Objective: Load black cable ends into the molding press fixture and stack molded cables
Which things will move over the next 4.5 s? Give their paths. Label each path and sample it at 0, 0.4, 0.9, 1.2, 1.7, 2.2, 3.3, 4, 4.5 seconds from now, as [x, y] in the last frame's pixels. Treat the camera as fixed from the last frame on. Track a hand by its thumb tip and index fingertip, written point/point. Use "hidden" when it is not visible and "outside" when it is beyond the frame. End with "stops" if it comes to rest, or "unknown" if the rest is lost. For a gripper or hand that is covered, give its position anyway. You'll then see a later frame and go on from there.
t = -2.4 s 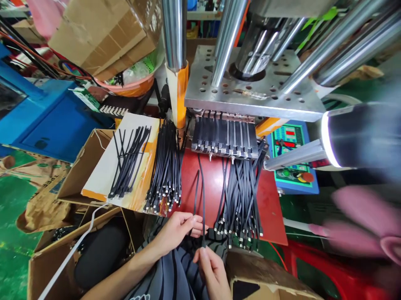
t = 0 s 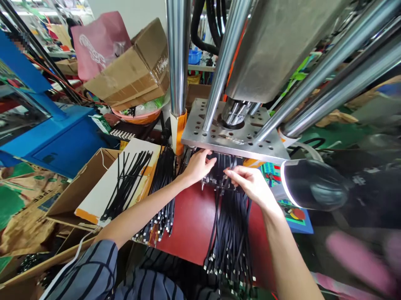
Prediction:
black flat cable: [222, 185] [224, 171] [228, 169] hidden hidden hidden hidden hidden hidden
black flat cable: hidden hidden hidden hidden hidden hidden [203, 260] [192, 242] [193, 240]
black flat cable: hidden hidden hidden hidden hidden hidden [208, 253] [202, 247] [197, 244]
left hand: [215, 159]/[216, 156] [215, 186]/[222, 181] [223, 198]/[225, 178] [228, 181]/[224, 163] [224, 153]/[224, 151] [156, 263]/[163, 258] [197, 281]/outside [210, 225]/[213, 226] [217, 223]/[213, 225]
right hand: [225, 170]/[234, 182] [221, 159]/[226, 168] [231, 167]/[225, 165] [232, 168]/[224, 159] [235, 155]/[227, 149] [176, 232]/[173, 231] [207, 266]/[195, 253] [199, 243]/[192, 237] [199, 232]/[194, 241]

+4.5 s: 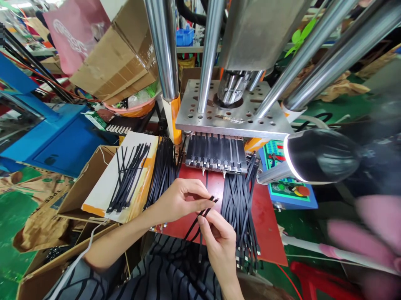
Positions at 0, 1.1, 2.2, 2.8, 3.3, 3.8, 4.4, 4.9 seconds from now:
black flat cable: [195, 223] [233, 154] hidden hidden hidden hidden hidden hidden
black flat cable: [200, 227] [239, 156] hidden hidden hidden hidden hidden hidden
black flat cable: [206, 182] [206, 182] [206, 182] [206, 182] [206, 182] [206, 182] [206, 182] [201, 217]
left hand: [218, 205]/[215, 207] [230, 172]/[236, 171] [237, 152]/[235, 141] [207, 232]/[220, 224] [160, 229]/[161, 239] [162, 229]/[162, 236] [166, 231]/[163, 246] [203, 256]/[204, 271]
right hand: [201, 215]/[197, 224] [232, 149]/[242, 158] [241, 145]/[236, 138] unknown

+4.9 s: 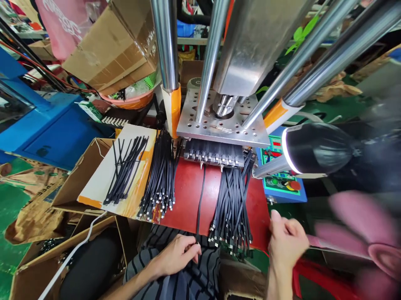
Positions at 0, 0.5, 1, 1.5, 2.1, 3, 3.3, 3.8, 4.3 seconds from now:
black flat cable: [199, 207] [209, 205] [209, 204] [210, 200] stops
left hand: [199, 245]/[199, 259] [203, 240]/[197, 257] [205, 232]/[197, 251] [206, 223]/[198, 240] [208, 224]/[198, 240] [208, 224]/[197, 240] [209, 224]/[196, 239] [203, 227]/[193, 242] [200, 224]/[190, 235]
right hand: [271, 212]/[288, 238] [263, 204]/[277, 225] [264, 204]/[277, 225] [263, 204]/[277, 225] [262, 203]/[276, 225] [263, 203]/[276, 225] [263, 203]/[277, 225] [265, 203]/[278, 225] [288, 264]/[298, 294]

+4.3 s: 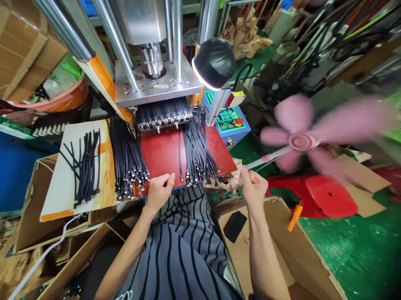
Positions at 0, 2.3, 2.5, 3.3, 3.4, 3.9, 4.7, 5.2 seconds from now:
bunch of molded black cables: [164, 113] [164, 113] [164, 113] [164, 113] [164, 113] [180, 177] [187, 210] [159, 198]
black plastic runner: hidden hidden hidden hidden [156, 94] [158, 150] [252, 195] hidden
left hand: [174, 175]/[171, 188] [167, 175]/[165, 187] [172, 174]/[171, 186] [171, 175]/[170, 187] [166, 177]/[164, 190] [145, 189]/[174, 169] [192, 213]/[202, 228] [134, 237]/[151, 249]
right hand: [241, 168]/[253, 183] [215, 145]/[226, 155] [213, 142]/[227, 150] unknown

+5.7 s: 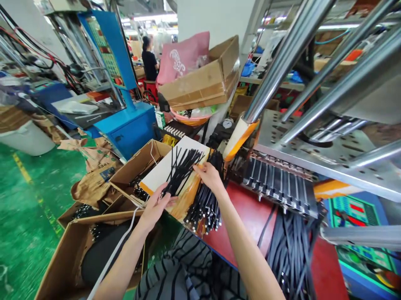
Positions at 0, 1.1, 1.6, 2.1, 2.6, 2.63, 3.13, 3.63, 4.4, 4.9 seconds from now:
black flat cable: [266, 225] [257, 244] [239, 257] [275, 256] [269, 254] [269, 254] [255, 230] [264, 171] [268, 174] [265, 178]
black flat cable: hidden [241, 238] [240, 251] [268, 250] [278, 243] [278, 242] [254, 226] [251, 168] [259, 170] hidden
left hand: [171, 193]/[168, 184] [240, 253]/[238, 266] [246, 251]/[247, 263] [253, 275]/[254, 277] [274, 241]/[274, 249] [275, 242]/[274, 248] [273, 210]/[264, 211] [251, 165]/[255, 156] [251, 196]/[258, 184] [261, 182]/[262, 168]
right hand: [194, 168]/[197, 169] [251, 267]/[252, 273] outside [259, 247]/[252, 259] [257, 252]/[251, 245] [257, 252]/[251, 245] [233, 240]/[238, 255] [263, 170]/[266, 182] [261, 166]/[260, 166] [270, 177]/[261, 166]

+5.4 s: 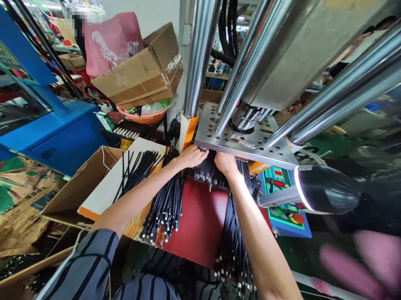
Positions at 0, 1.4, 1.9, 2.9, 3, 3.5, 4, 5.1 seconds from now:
black flat cable: hidden [181, 192] [201, 233] [211, 246] [212, 248] [212, 171] [213, 168] hidden
black flat cable: hidden [244, 226] [208, 233] [222, 252] [216, 253] [223, 218] [219, 169] [222, 169]
left hand: [207, 152]/[207, 152] [181, 200]/[175, 208] [210, 266]/[202, 275] [227, 233]/[227, 237] [229, 233]/[228, 237] [218, 163]/[217, 166] [208, 185]/[215, 180] [217, 194]/[218, 174]

